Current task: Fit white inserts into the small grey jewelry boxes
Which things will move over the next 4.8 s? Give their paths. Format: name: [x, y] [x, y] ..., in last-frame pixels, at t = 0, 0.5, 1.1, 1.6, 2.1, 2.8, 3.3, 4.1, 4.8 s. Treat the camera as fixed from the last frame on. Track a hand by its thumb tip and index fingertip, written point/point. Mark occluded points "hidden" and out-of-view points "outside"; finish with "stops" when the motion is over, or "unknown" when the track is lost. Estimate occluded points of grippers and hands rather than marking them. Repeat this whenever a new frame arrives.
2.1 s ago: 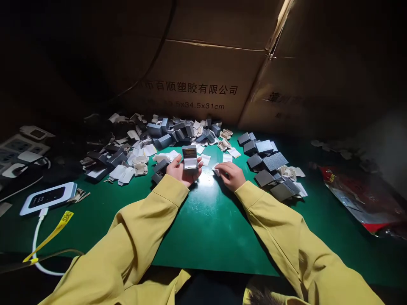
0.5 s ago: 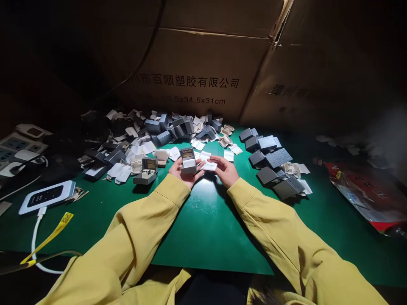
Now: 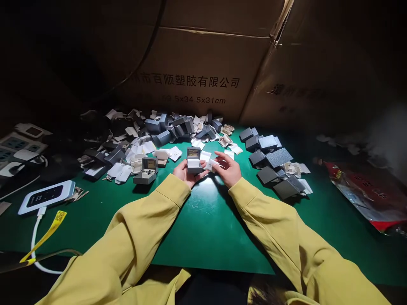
small grey jewelry box: [194, 161] [204, 165] [208, 167] [208, 168] [208, 168] [207, 167] [208, 167] [208, 165] [200, 163]
white box insert: [210, 166] [216, 167] [216, 167] [216, 167] [216, 167] [216, 167] [216, 167] [216, 167] [225, 165]
left hand: [188, 159]/[199, 157] [198, 161]/[208, 161] [203, 162]/[208, 161] [206, 163]/[209, 161] [205, 162]/[209, 163] [200, 161]/[206, 162] [204, 163]/[207, 163] [205, 161]/[207, 164] [193, 154]/[203, 155]
right hand: [211, 164]/[212, 152] [216, 161]/[211, 158] [216, 160]/[210, 159] [216, 158]/[210, 158] [215, 159]/[209, 159] [215, 166]/[206, 163] [221, 167]/[208, 160] [226, 139]/[226, 141] [220, 162]/[219, 160]

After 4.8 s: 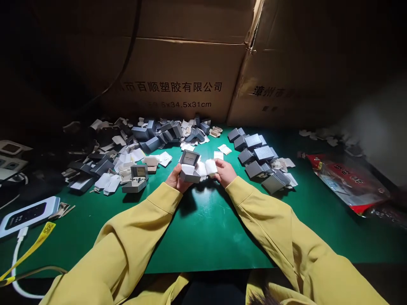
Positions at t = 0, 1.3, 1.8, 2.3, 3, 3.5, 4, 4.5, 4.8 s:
small grey jewelry box: [189, 167] [198, 171] [199, 173] [199, 172] [199, 167] stops
white box insert: [211, 167] [205, 173] [205, 174] [207, 170] [206, 164] [206, 174] [202, 174] stops
left hand: [182, 159]/[192, 159] [195, 171]/[198, 170] [195, 172]/[200, 169] [196, 172]/[200, 168] [204, 177]/[196, 166] [204, 178]/[197, 165] [201, 173]/[197, 164] [196, 171]/[196, 162] [197, 170]/[196, 162]
right hand: [209, 164]/[209, 162] [205, 181]/[200, 167] [206, 181]/[200, 169] [206, 180]/[201, 170] [206, 171]/[204, 161] [204, 177]/[200, 169] [203, 180]/[199, 171] [201, 185]/[198, 177] [207, 173]/[203, 170]

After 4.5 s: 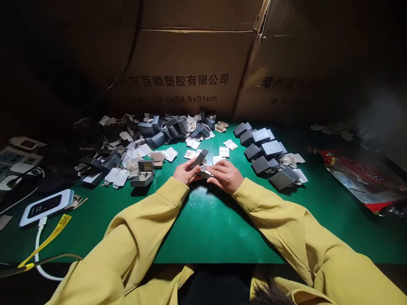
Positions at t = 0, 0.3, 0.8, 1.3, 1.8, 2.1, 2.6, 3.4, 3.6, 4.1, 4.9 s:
small grey jewelry box: [201, 163] [202, 162] [205, 163] [205, 163] [207, 164] [207, 163] [206, 162] [212, 167] [212, 164] [215, 161] [213, 160]
white box insert: [204, 169] [207, 168] [209, 170] [209, 170] hidden hidden hidden [215, 175] [214, 172] [216, 169] [213, 166]
left hand: [202, 166]/[201, 158] [203, 165]/[201, 157] [207, 168]/[205, 158] [207, 167]/[206, 157] [208, 170]/[208, 159] [208, 169]/[207, 159] [208, 168]/[206, 157] [208, 168]/[212, 159] [209, 166]/[212, 154] [213, 160]/[215, 151] [218, 160]/[216, 158]
right hand: [206, 180]/[204, 172] [212, 168]/[208, 165] [207, 170]/[209, 163] [209, 170]/[207, 166] [207, 171]/[203, 168] [207, 172]/[204, 169] [205, 172]/[204, 169] [218, 162]/[220, 163] [218, 161]/[218, 165] [218, 161]/[220, 163] [215, 158]/[219, 161]

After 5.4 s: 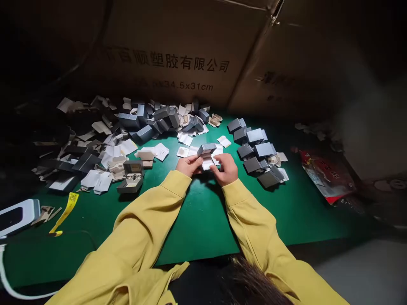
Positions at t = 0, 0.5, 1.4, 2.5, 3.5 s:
small grey jewelry box: [207, 156] [211, 157] [208, 156] [216, 166] [215, 165]
white box insert: [208, 164] [208, 165] [206, 164] [213, 170] [212, 169]
right hand: [209, 164]/[212, 158] [200, 174]/[204, 160] [200, 173]/[203, 160] [215, 159]/[218, 153] [214, 160]/[215, 157]

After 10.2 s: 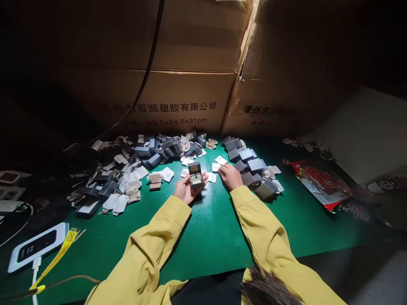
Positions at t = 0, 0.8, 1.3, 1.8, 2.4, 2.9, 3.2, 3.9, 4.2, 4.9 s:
small grey jewelry box: [196, 176] [208, 184] [209, 185] [208, 184] [208, 183] [207, 183] [208, 183] [205, 180] [201, 182] [172, 169]
white box insert: [216, 167] [206, 185] [207, 186] [208, 184] [207, 186] [206, 187] [206, 189] [203, 188] [202, 187] [172, 174]
left hand: [190, 172]/[201, 170] [205, 181]/[211, 179] [207, 183]/[211, 181] [205, 181]/[210, 180] [205, 180]/[208, 179] [204, 180]/[207, 179] [206, 181]/[208, 178] [204, 181]/[206, 174] [198, 179]/[205, 175] [165, 168]/[176, 163]
right hand: [220, 170]/[218, 172] [209, 187]/[208, 189] [210, 190]/[210, 194] [213, 192]/[206, 192] [210, 192]/[203, 191] [209, 184]/[206, 184] [207, 186]/[208, 186] [204, 184]/[204, 185] [214, 176]/[209, 175] [188, 176]/[188, 171]

